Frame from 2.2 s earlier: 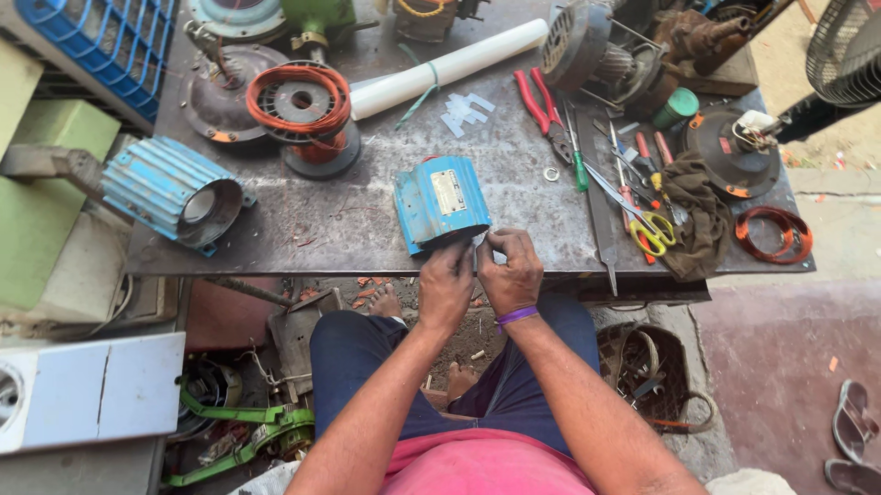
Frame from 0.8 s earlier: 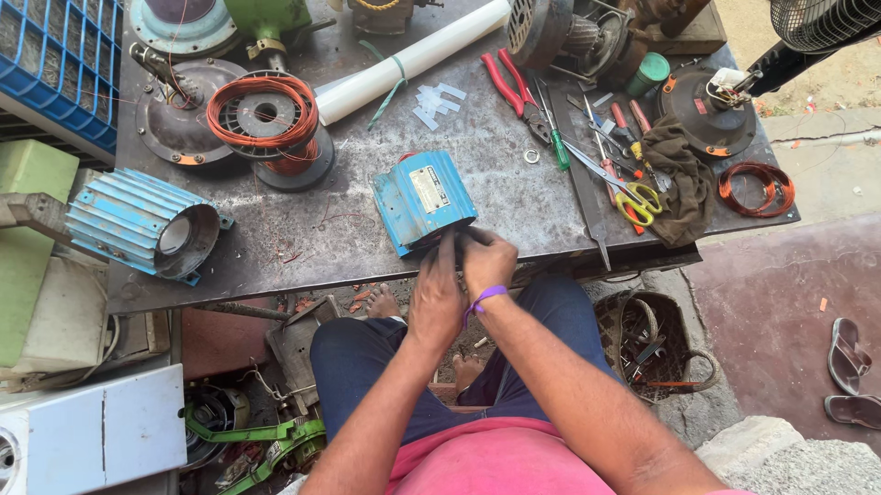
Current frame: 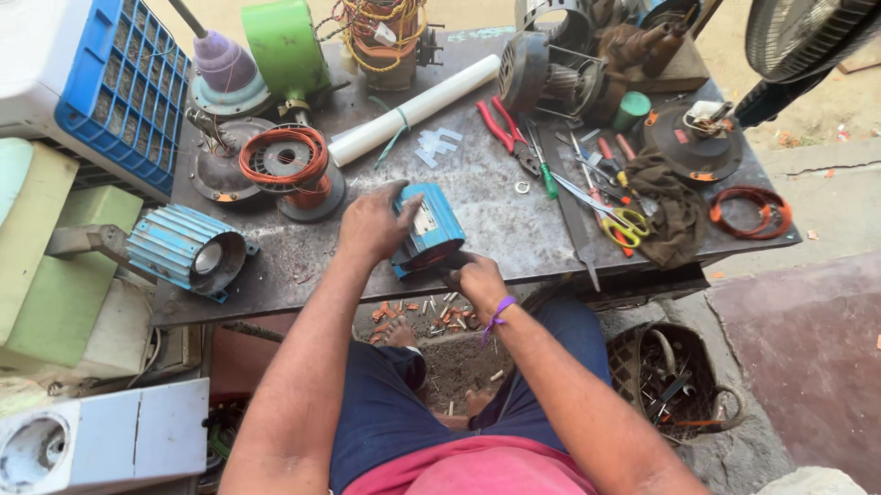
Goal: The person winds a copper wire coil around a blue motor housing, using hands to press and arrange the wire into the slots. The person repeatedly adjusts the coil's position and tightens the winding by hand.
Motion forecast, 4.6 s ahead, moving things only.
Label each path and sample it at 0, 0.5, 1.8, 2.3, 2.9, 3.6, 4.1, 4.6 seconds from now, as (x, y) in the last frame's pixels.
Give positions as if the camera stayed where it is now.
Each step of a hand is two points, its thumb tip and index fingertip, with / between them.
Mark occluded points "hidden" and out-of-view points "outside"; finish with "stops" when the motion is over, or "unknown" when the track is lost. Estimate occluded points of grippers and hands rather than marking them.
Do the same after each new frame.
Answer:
blue motor housing with label and copper windings: (425, 227) (433, 244) (425, 227) (426, 224) (427, 223) (421, 219) (430, 222) (429, 215)
left hand: (420, 198)/(401, 183) (413, 244)/(408, 248) (418, 284)/(417, 261) (417, 281)/(418, 255) (420, 275)/(416, 255) (410, 277)/(403, 260) (393, 267)/(380, 219) (402, 255)/(382, 213)
right hand: (452, 272)/(447, 253) (476, 235)/(474, 226) (430, 289)/(429, 258) (431, 278)/(432, 260) (437, 277)/(435, 258) (437, 270)/(442, 256) (457, 263)/(463, 264) (436, 255)/(458, 259)

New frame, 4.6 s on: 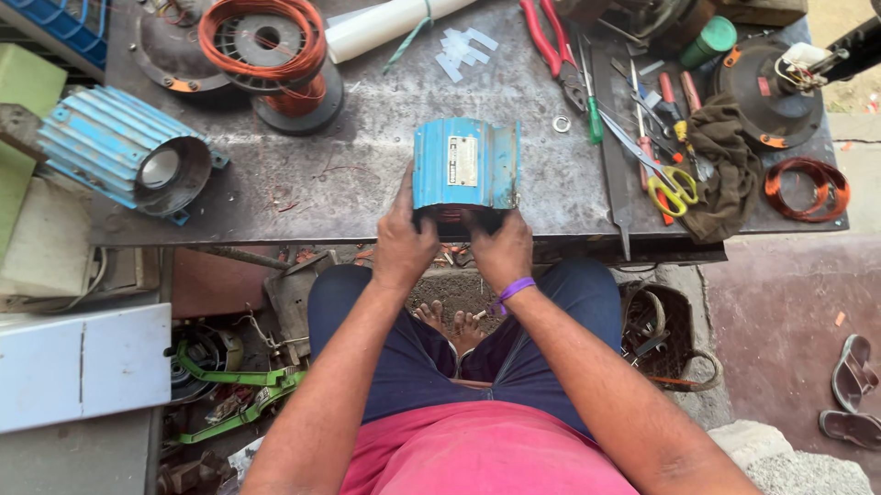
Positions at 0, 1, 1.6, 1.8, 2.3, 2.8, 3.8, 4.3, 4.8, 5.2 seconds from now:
left hand: (426, 214)/(410, 159) (424, 207)/(410, 162) (426, 202)/(413, 161) (431, 203)/(419, 156) (435, 107)/(437, 113) (430, 115)/(431, 147) (474, 211)/(422, 148) (455, 205)/(433, 155) (451, 208)/(430, 157) (452, 209)/(426, 157)
right hand: (465, 216)/(488, 222) (469, 213)/(494, 199) (474, 205)/(496, 198) (463, 200)/(495, 205) (455, 217)/(541, 162) (473, 206)/(551, 163) (469, 209)/(514, 169) (473, 196)/(498, 182) (491, 205)/(497, 175) (480, 200)/(491, 176)

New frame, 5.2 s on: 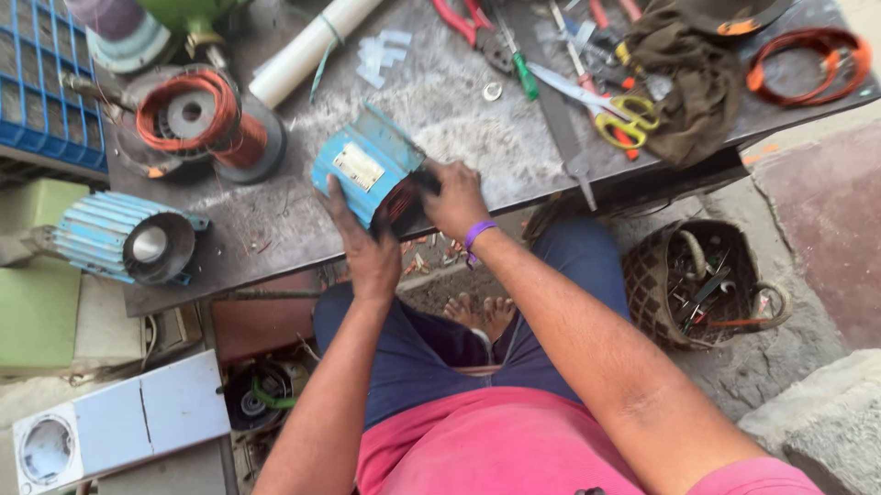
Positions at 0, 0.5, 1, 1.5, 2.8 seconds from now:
blue motor housing with label and copper windings: (369, 170) (361, 180) (366, 167) (368, 195) (362, 191)
left hand: (377, 212)/(323, 177) (339, 212)/(298, 171) (397, 154)/(306, 111) (343, 226)/(396, 139) (346, 170)/(353, 164)
right hand: (414, 193)/(418, 167) (420, 206)/(417, 171) (457, 274)/(433, 222) (529, 299)/(522, 272) (399, 199)/(398, 192)

